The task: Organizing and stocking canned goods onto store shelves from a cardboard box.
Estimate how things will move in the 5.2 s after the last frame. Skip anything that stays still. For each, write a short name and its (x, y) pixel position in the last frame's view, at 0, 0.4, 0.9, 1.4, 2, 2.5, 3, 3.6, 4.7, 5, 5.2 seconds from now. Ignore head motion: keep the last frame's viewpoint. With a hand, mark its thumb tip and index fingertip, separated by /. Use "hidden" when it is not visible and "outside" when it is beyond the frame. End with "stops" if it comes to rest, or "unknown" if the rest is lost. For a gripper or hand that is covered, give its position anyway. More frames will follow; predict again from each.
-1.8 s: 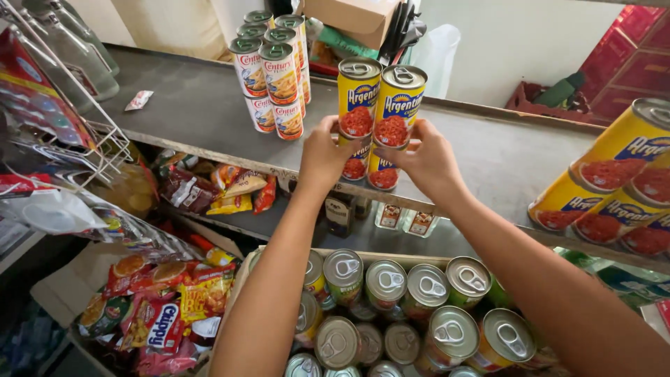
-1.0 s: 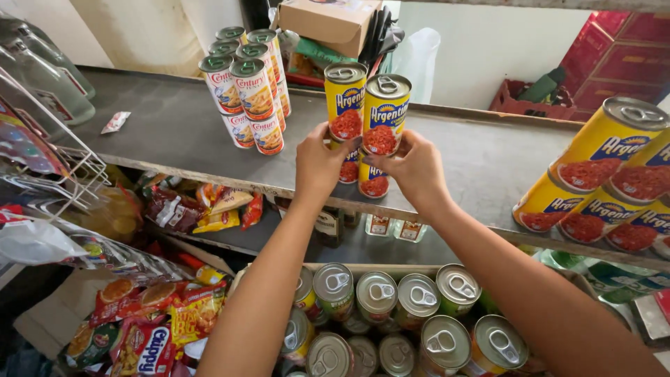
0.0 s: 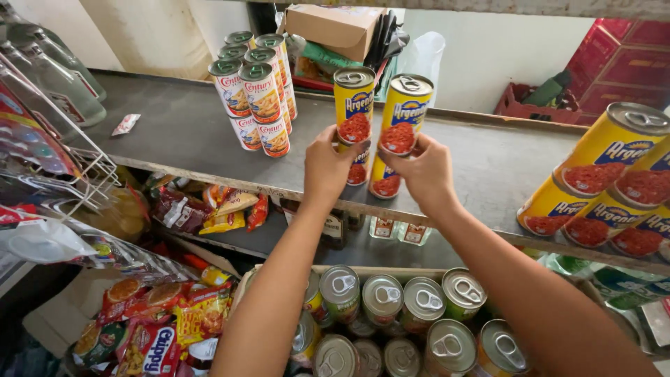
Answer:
stack of two yellow Argentina cans: (354, 127) (397, 112) (419, 96) (422, 96) (424, 93) (427, 92) (426, 88) (430, 85) (428, 78) (426, 85) (426, 85)
stack of two yellow Argentina cans: (399, 136) (436, 116) (453, 94) (455, 95) (456, 96) (460, 94) (458, 89) (462, 87) (460, 82) (456, 90) (456, 90)
left hand: (367, 143)/(351, 128) (409, 123)/(391, 115) (424, 107)/(413, 91) (423, 108)/(415, 87) (430, 127)/(399, 107) (421, 126)/(404, 115) (422, 127)/(407, 115) (429, 137)/(405, 109) (429, 146)/(426, 116) (431, 150)/(428, 119) (431, 147)/(423, 121)
right hand: (381, 153)/(386, 142) (421, 127)/(424, 117) (437, 101)/(442, 93) (440, 104)/(447, 91) (436, 125)/(461, 114) (441, 127)/(461, 113) (447, 125)/(460, 107) (447, 123)/(467, 107) (453, 150)/(455, 122) (459, 152)/(459, 127) (477, 144)/(476, 119)

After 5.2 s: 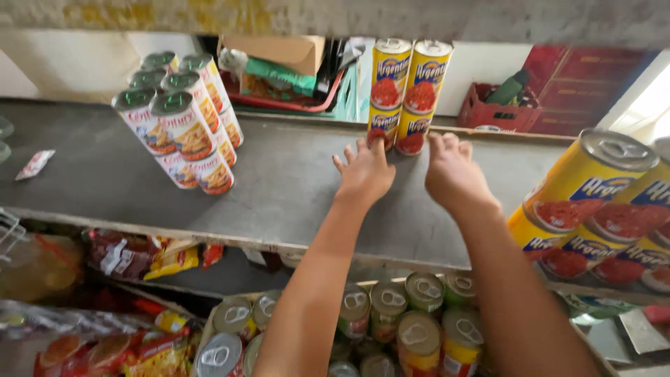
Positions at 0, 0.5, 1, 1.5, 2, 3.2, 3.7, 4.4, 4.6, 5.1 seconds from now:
cardboard box of canned goods: (387, 335) (387, 335) (387, 335) (387, 335) (387, 335) outside outside outside outside outside
left hand: (389, 168)/(378, 140) (380, 146)/(376, 127) (368, 153)/(372, 130) (375, 159)/(381, 142) outside/(222, 323) outside outside outside outside outside
right hand: (438, 164)/(434, 136) (383, 198)/(390, 176) (351, 324)/(339, 287) outside/(363, 357) outside outside outside outside outside outside

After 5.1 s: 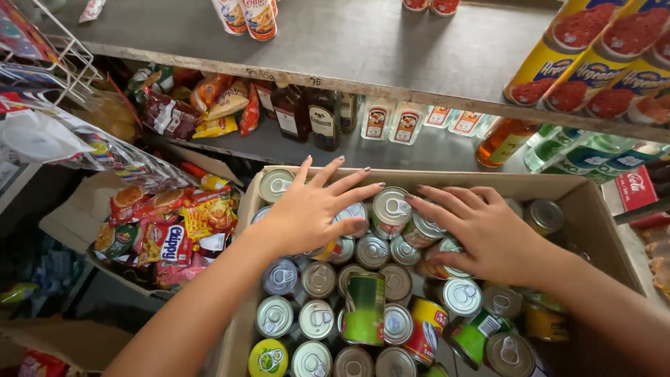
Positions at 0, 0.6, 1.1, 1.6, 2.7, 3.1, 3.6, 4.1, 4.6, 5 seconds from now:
stack of two yellow Argentina cans: (565, 42) (565, 42) (565, 42) (565, 42) (565, 42) (565, 42) (581, 31) (573, 22) (571, 33) (561, 41)
left hand: (365, 225)/(379, 184) (367, 273)/(389, 219) (331, 268)/(366, 209) (360, 242)/(375, 225) (382, 191)/(398, 139) (489, 93)/(484, 57) (575, 66)/(554, 35) (567, 59)/(550, 26) (551, 71)/(537, 16) (443, 271)/(442, 215)
right hand: (431, 259)/(411, 198) (441, 300)/(421, 222) (467, 321)/(440, 252) (430, 259)/(397, 221) (498, 127)/(495, 106) (541, 107)/(560, 107) (537, 108)/(559, 100) (541, 102)/(565, 80) (543, 129)/(564, 96) (463, 253)/(447, 216)

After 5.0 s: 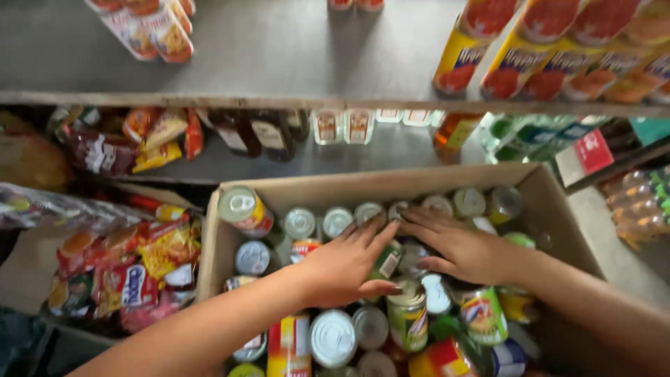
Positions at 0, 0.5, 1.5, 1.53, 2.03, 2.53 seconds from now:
cardboard box of canned goods: (398, 283) (398, 283) (407, 314) (409, 316) (402, 329) (376, 320)
left hand: (398, 287)/(392, 226) (392, 365)/(405, 300) (197, 299)/(183, 222) (196, 305)/(177, 226) (182, 325)/(155, 243) (153, 347)/(122, 277)
right hand: (418, 263)/(399, 223) (423, 351)/(399, 284) (553, 199)/(556, 173) (555, 198)/(557, 174) (564, 203)/(566, 175) (512, 196)/(506, 156)

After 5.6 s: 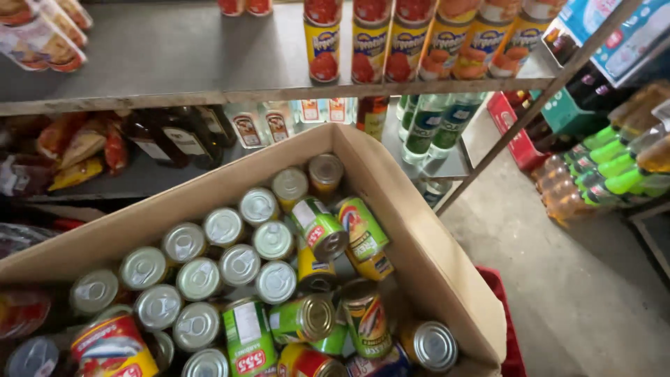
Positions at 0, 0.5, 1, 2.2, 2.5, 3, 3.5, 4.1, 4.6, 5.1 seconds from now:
stack of two yellow Argentina cans: (322, 26) (322, 26) (322, 26) (322, 26) (322, 26) (322, 26) (322, 26) (317, 6) (318, 10) (331, 13)
cardboard box of canned goods: hidden (260, 278) (279, 284) (250, 209) (248, 171) (225, 182) (210, 178) stops
right hand: (620, 369)/(610, 338) (588, 302)/(584, 280) (535, 219)/(520, 175) (486, 217)/(474, 176) (469, 223)/(464, 181) (467, 209)/(463, 171) (451, 79)/(460, 48) (345, 32)/(344, 12) (329, 67)/(338, 40) (320, 68)/(339, 55)

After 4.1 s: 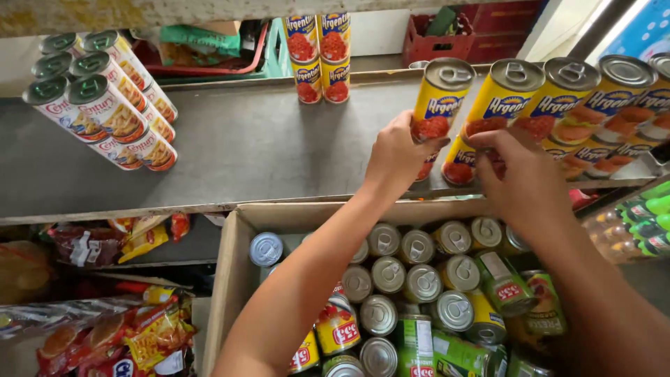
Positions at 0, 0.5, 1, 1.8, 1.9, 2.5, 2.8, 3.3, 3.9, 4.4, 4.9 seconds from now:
stack of two yellow Argentina cans: (433, 123) (432, 124) (438, 120) (431, 123) (432, 122) (418, 123) (419, 120) (392, 104) (358, 68) (354, 72) (354, 75)
left hand: (445, 138)/(422, 122) (443, 141)/(425, 119) (445, 143)/(428, 118) (440, 143)/(421, 120) (440, 144)/(422, 119) (425, 142)/(411, 118) (415, 138)/(404, 111) (386, 121)/(381, 98) (354, 77)/(345, 55) (287, 72)/(261, 59) (313, 76)/(279, 52)
right hand: (478, 159)/(476, 140) (439, 173)/(447, 146) (422, 167)/(439, 152) (412, 164)/(433, 151) (412, 164)/(434, 149) (402, 163)/(417, 141) (410, 148)/(428, 124) (388, 129)/(406, 106) (357, 78)/(366, 61) (349, 70)/(366, 54) (347, 65)/(367, 54)

